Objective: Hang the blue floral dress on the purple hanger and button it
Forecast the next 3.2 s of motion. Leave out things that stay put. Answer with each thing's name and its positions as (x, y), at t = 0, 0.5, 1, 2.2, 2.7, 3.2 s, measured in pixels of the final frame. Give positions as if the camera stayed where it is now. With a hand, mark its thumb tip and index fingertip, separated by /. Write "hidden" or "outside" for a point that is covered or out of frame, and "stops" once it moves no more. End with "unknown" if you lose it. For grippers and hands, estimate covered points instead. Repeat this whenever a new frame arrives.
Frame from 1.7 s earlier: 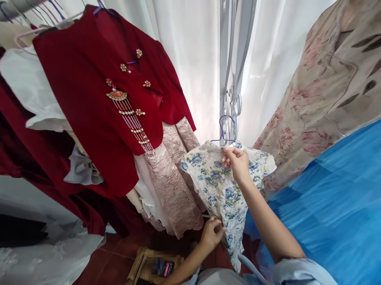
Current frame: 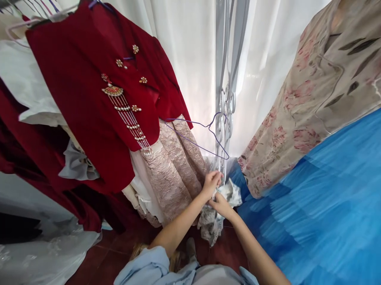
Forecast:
blue floral dress: (217, 211) (237, 225) (213, 194) (215, 168) stops
purple wire hanger: (205, 135) (205, 135) (205, 135) (217, 130) (216, 136) (215, 136)
left hand: (221, 171)/(221, 177) (217, 222)/(216, 220) (182, 188)/(183, 188) (186, 129)/(189, 128) (192, 124)/(195, 123) (196, 123)/(197, 123)
right hand: (206, 201)/(206, 199) (255, 196)/(263, 205) (227, 151)/(229, 154) (235, 154)/(245, 164) (237, 156)/(248, 166) (233, 157)/(245, 166)

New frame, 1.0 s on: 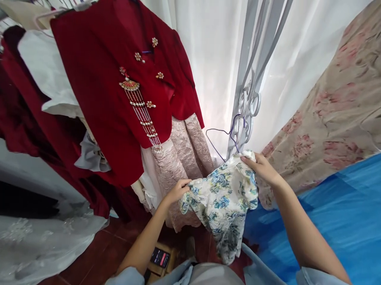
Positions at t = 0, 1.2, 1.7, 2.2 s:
blue floral dress: (223, 202) (226, 174) stops
left hand: (189, 190)/(190, 190) (198, 129)/(201, 128) (205, 124)/(208, 123) (209, 123)/(210, 124)
right hand: (243, 157)/(245, 160) (253, 162)/(263, 174) (255, 165)/(267, 177) (250, 165)/(264, 176)

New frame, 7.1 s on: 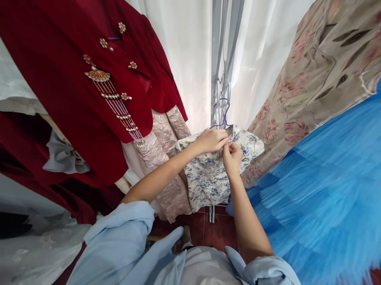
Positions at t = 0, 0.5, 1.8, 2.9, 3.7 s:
blue floral dress: (213, 170) (217, 169) (213, 164) (244, 219) (211, 176)
left hand: (226, 138)/(224, 143) (229, 138)/(225, 139) (195, 108)/(193, 115) (222, 213)/(218, 214) (173, 171)/(175, 174)
right hand: (224, 141)/(225, 150) (224, 139)/(222, 147) (212, 182)/(213, 189) (268, 193)/(266, 197) (234, 139)/(237, 144)

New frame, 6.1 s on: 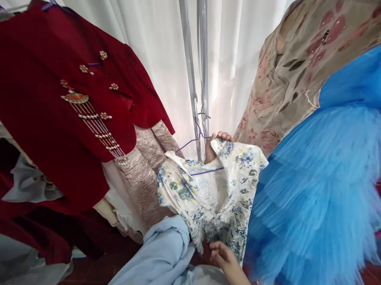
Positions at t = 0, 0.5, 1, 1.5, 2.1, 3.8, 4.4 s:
blue floral dress: hidden (206, 190) (207, 181) (208, 179) (200, 180) (195, 176) (208, 234)
right hand: (212, 250)/(209, 248) (209, 206)/(212, 207) (211, 206)/(213, 211) (199, 210)/(203, 220) (193, 140)/(196, 148) (197, 197)/(198, 197) (210, 225)/(214, 228)

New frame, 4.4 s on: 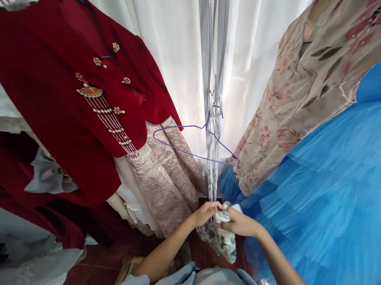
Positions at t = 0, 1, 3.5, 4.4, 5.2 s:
blue floral dress: (220, 234) (201, 188) (204, 178) (220, 181) (210, 175)
left hand: (217, 208)/(223, 215) (150, 157)/(154, 158) (200, 198)/(209, 203) (213, 218)/(214, 220) (205, 188)/(206, 188)
right hand: (221, 224)/(226, 227) (227, 150)/(227, 151) (200, 202)/(202, 207) (211, 206)/(216, 218) (214, 142)/(214, 149)

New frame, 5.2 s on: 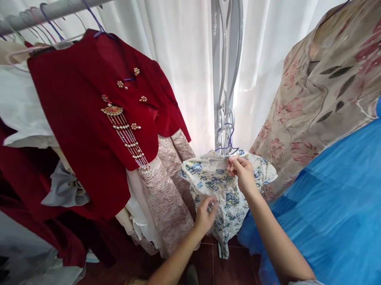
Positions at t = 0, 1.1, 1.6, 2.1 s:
blue floral dress: (225, 190) (217, 186) (236, 253) (260, 259)
right hand: (229, 156)/(228, 162) (221, 216)/(220, 218) (239, 229)/(244, 235) (283, 231)/(295, 238)

